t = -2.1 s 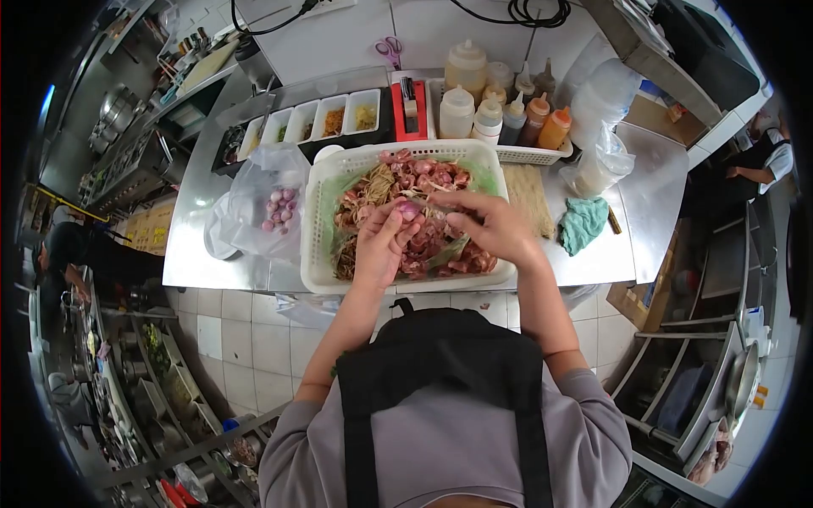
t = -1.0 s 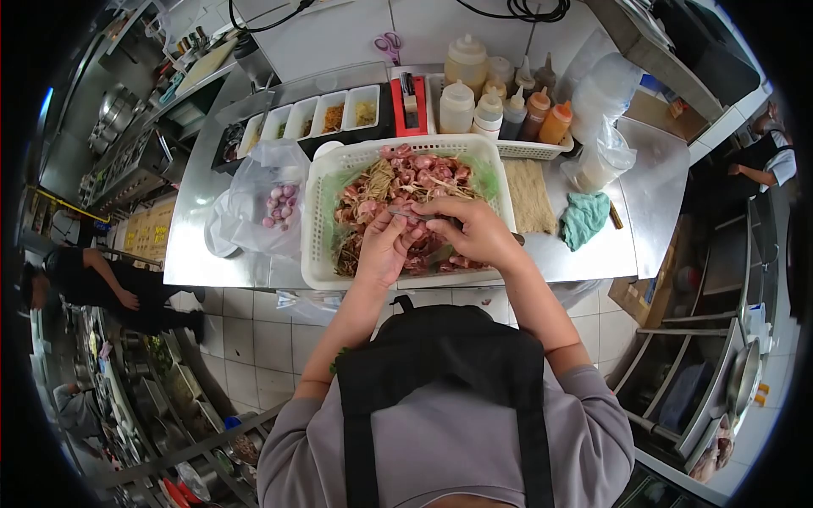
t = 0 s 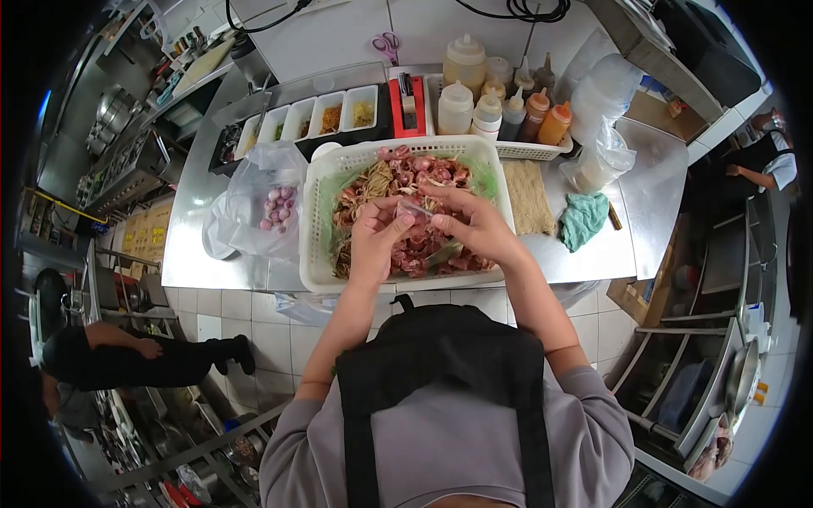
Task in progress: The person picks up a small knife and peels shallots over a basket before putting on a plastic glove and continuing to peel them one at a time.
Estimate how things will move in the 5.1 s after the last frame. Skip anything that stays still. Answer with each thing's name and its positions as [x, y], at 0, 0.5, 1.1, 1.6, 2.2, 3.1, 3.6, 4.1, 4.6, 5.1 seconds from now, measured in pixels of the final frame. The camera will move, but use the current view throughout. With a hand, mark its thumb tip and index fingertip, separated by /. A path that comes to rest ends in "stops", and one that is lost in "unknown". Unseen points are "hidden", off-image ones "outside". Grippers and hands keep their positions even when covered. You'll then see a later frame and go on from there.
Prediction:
small knife with dark handle: [440, 217] [439, 217] [435, 217] [439, 201] [456, 213] [456, 213] [434, 222] [438, 216] [433, 218] [441, 214]
left hand: [408, 218]/[402, 199] [412, 219]/[404, 202] [411, 219]/[404, 200] [407, 215]/[397, 179] [400, 215]/[398, 186] [426, 235]/[404, 188] [416, 229]/[384, 189] [414, 228]/[382, 188] [408, 225]/[381, 190] [394, 221]/[380, 194]
right hand: [434, 218]/[426, 198] [430, 221]/[420, 201] [428, 224]/[418, 201] [438, 205]/[427, 196] [444, 218]/[450, 196] [429, 224]/[433, 208] [424, 227]/[411, 209] [422, 222]/[411, 199] [422, 225]/[409, 204] [431, 220]/[421, 192]

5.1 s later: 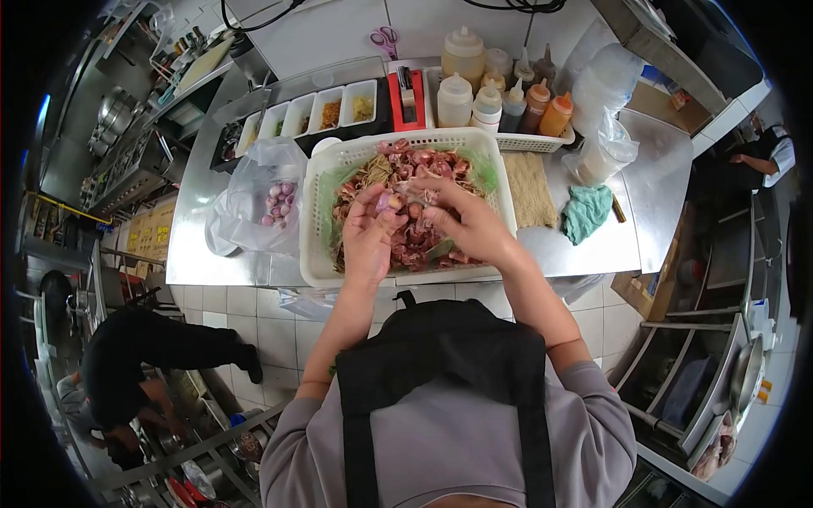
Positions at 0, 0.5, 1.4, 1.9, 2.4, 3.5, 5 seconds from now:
small knife with dark handle: [438, 207] [426, 216] [435, 205] [453, 199] [426, 224] [426, 219] [446, 202]
purple shallot: [389, 203] [393, 213] [396, 206] [393, 203] [388, 211] [400, 217] [385, 205]
left hand: [391, 214]/[378, 188] [401, 218]/[386, 197] [403, 217]/[390, 192] [393, 216]/[380, 190] [409, 224]/[373, 205] [411, 231]/[391, 209] [378, 215]/[377, 186]
right hand: [428, 213]/[419, 185] [418, 228]/[405, 201] [424, 215]/[417, 195] [440, 200]/[434, 180] [419, 233]/[404, 203] [429, 228]/[416, 204] [432, 211]/[426, 184]

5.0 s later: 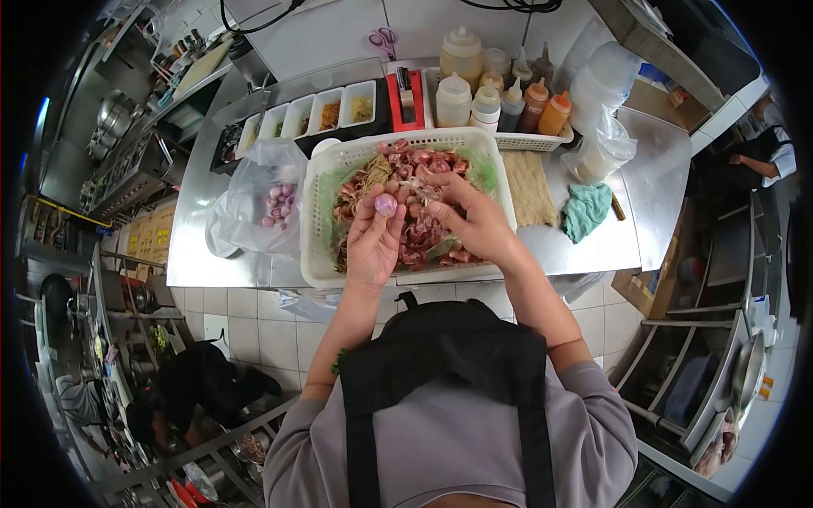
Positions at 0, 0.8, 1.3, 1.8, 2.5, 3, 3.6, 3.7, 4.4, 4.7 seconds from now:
small knife with dark handle: [446, 201] [425, 209] [448, 193] [421, 215] [447, 198] [452, 200] [465, 223] stops
purple shallot: [385, 204] [388, 204] [387, 199] [393, 210] [399, 205] [264, 193] hidden hidden hidden hidden
left hand: [378, 214]/[377, 185] [382, 211]/[376, 192] [379, 209]/[375, 186] [395, 215]/[393, 199] [396, 215]/[382, 176] [265, 193]/[250, 184] [424, 173]/[418, 143] [492, 196]/[497, 173] [571, 256]/[550, 238] [556, 245]/[543, 214]
right hand: [432, 210]/[426, 184] [415, 215]/[405, 195] [439, 197]/[440, 178] [427, 226]/[406, 198] [434, 208]/[422, 190] [452, 206]/[453, 185] [564, 189]/[565, 182] [580, 210]/[582, 201] [553, 208]/[546, 199] [579, 207]/[579, 195]

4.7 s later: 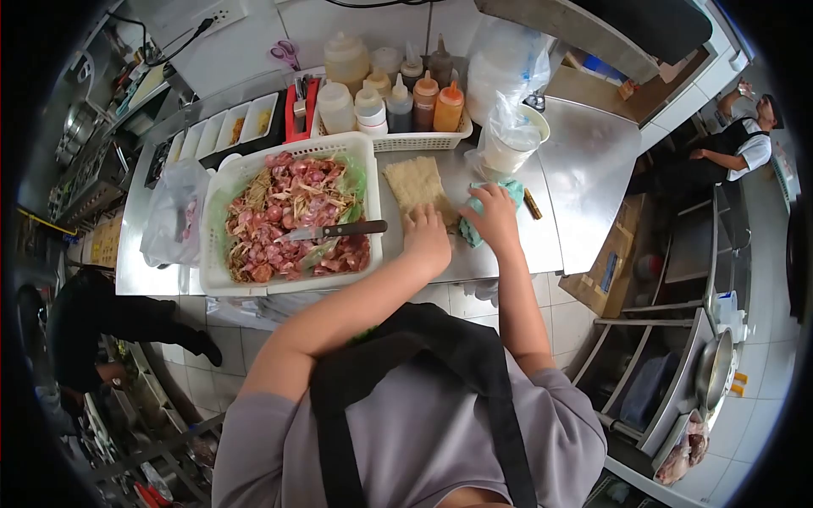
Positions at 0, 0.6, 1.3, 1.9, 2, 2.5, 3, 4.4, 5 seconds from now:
teal cloth: [493, 208] [487, 211] [474, 228] stops
left hand: [448, 249]/[434, 216] [495, 269]/[506, 233] [480, 217]/[484, 199] [282, 287]/[263, 223] [263, 294]/[244, 238] [217, 309]/[202, 272] [206, 294]/[197, 262] [115, 253]/[133, 207] [233, 302]/[239, 301]
right hand: [472, 207]/[471, 193] [505, 203]/[497, 197] [482, 208]/[480, 183] unknown

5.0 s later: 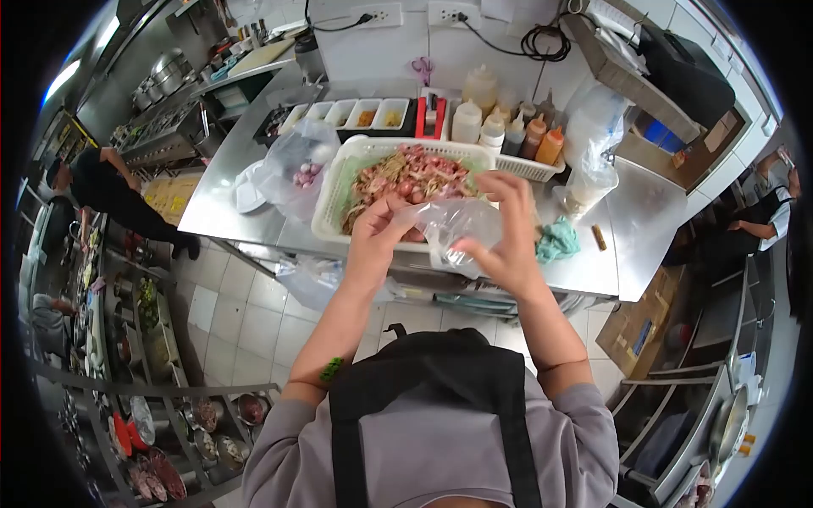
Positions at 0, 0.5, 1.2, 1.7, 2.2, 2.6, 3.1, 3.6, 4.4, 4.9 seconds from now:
clear plastic glove: [452, 231] [320, 330] [302, 347] [347, 321] [360, 291] [317, 252] [298, 286] [319, 310] [307, 317] [290, 309]
left hand: [412, 212]/[414, 215] [291, 302]/[283, 304] [265, 286]/[255, 293] [332, 298]/[321, 293] [353, 288]/[350, 273] [266, 275]/[283, 270] [263, 264]/[302, 250] [311, 298]/[347, 296] [298, 302]/[322, 297] [250, 285]/[283, 259]
right hand: [460, 215]/[475, 184] [325, 317]/[326, 269] [315, 304]/[327, 300] [382, 286]/[395, 276] [303, 319]/[292, 309] [304, 330]/[310, 322] [297, 348]/[302, 344] [316, 363]/[322, 361] [307, 371]/[315, 369] [320, 370]/[330, 367]

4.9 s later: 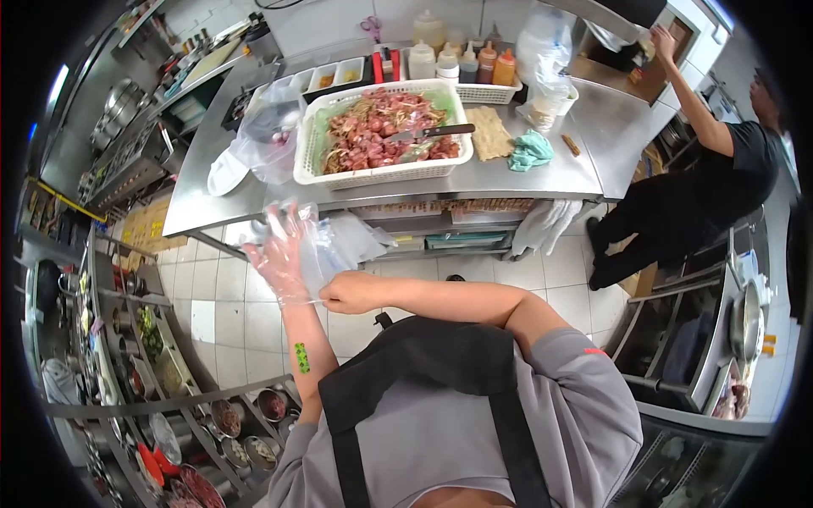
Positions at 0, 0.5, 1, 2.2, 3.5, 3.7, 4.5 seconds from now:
small knife with dark handle: [428, 132] [428, 132] [428, 132] [435, 110] [384, 113] [379, 109] [391, 104]
clear plastic glove: [286, 251] [292, 208] [283, 174] [352, 143] [336, 127] [331, 130] [338, 123]
reddish shallot: hidden hidden hidden [378, 116] [365, 101] [355, 100] [363, 96]
left hand: [243, 239]/[271, 207] [238, 196]/[267, 152] [279, 125]/[227, 127] [386, 118]/[381, 112] [356, 98]/[359, 96] [353, 98]/[359, 96] [364, 96]/[364, 92]
right hand: [326, 307]/[336, 303] [333, 293]/[338, 289] [310, 235]/[331, 236] [440, 108]/[437, 107] [375, 103]/[372, 83] [372, 103]/[367, 84] [375, 96]/[373, 98]

